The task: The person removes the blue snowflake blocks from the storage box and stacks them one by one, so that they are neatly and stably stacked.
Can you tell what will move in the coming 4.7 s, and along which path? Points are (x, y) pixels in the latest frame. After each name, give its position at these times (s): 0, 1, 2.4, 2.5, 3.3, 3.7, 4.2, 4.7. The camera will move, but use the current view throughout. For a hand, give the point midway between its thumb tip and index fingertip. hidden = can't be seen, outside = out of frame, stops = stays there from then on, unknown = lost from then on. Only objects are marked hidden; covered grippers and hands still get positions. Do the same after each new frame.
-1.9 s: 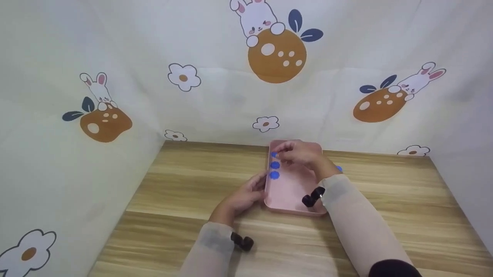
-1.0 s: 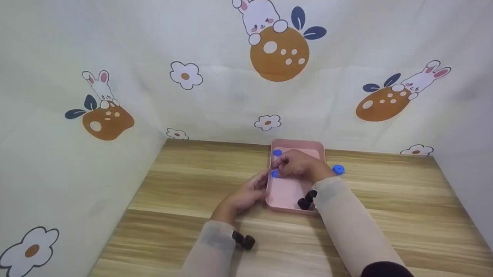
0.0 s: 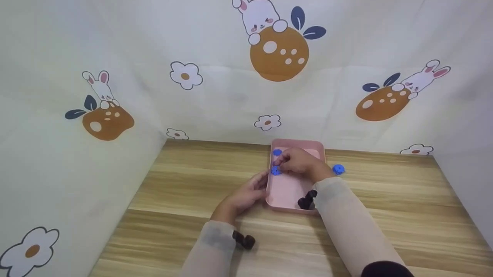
blue snowflake block: (276, 171) (283, 155) (341, 162) (342, 164) (340, 167) stops
right hand: (275, 170) (282, 154) (342, 162) (343, 164) (341, 167) (341, 167) (341, 167) (341, 163)

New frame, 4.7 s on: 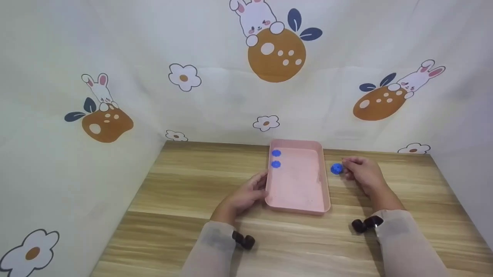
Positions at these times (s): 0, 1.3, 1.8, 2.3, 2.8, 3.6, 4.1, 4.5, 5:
blue snowflake block: (276, 164) (276, 164) (276, 164) (276, 164) (276, 164) (275, 164) (277, 163) (278, 162) (278, 149)
right hand: (339, 163) (289, 142) (280, 145) (276, 155) (273, 163) (274, 167) (275, 166) (276, 160) (277, 149)

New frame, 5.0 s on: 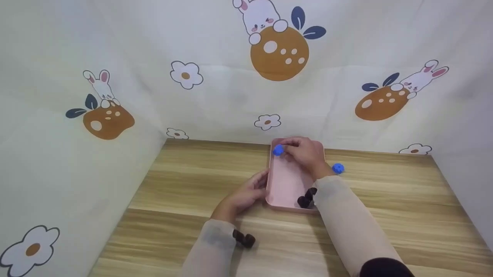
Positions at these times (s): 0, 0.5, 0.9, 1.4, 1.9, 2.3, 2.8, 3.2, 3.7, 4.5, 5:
blue snowflake block: (280, 148) (290, 135) (307, 142) (331, 152) (344, 160) (340, 165) stops
right hand: (278, 148) (291, 134) (307, 141) (332, 151) (343, 160) (341, 164) (341, 165) (341, 166) (341, 166) (336, 158) (309, 150)

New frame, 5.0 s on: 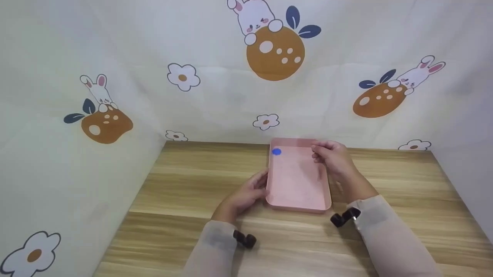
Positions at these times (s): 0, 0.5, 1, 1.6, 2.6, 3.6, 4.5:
blue snowflake block: (277, 152) (277, 152) (277, 152) (277, 152) (276, 153) (279, 143) (325, 142)
right hand: (308, 148) (287, 145) (279, 144) (274, 151) (274, 155) (279, 141) (324, 142)

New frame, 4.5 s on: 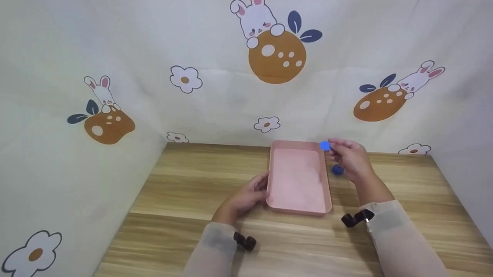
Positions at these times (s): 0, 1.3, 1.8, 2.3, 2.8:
blue snowflake block: (325, 145) (340, 166) stops
right hand: (325, 145) (342, 165) stops

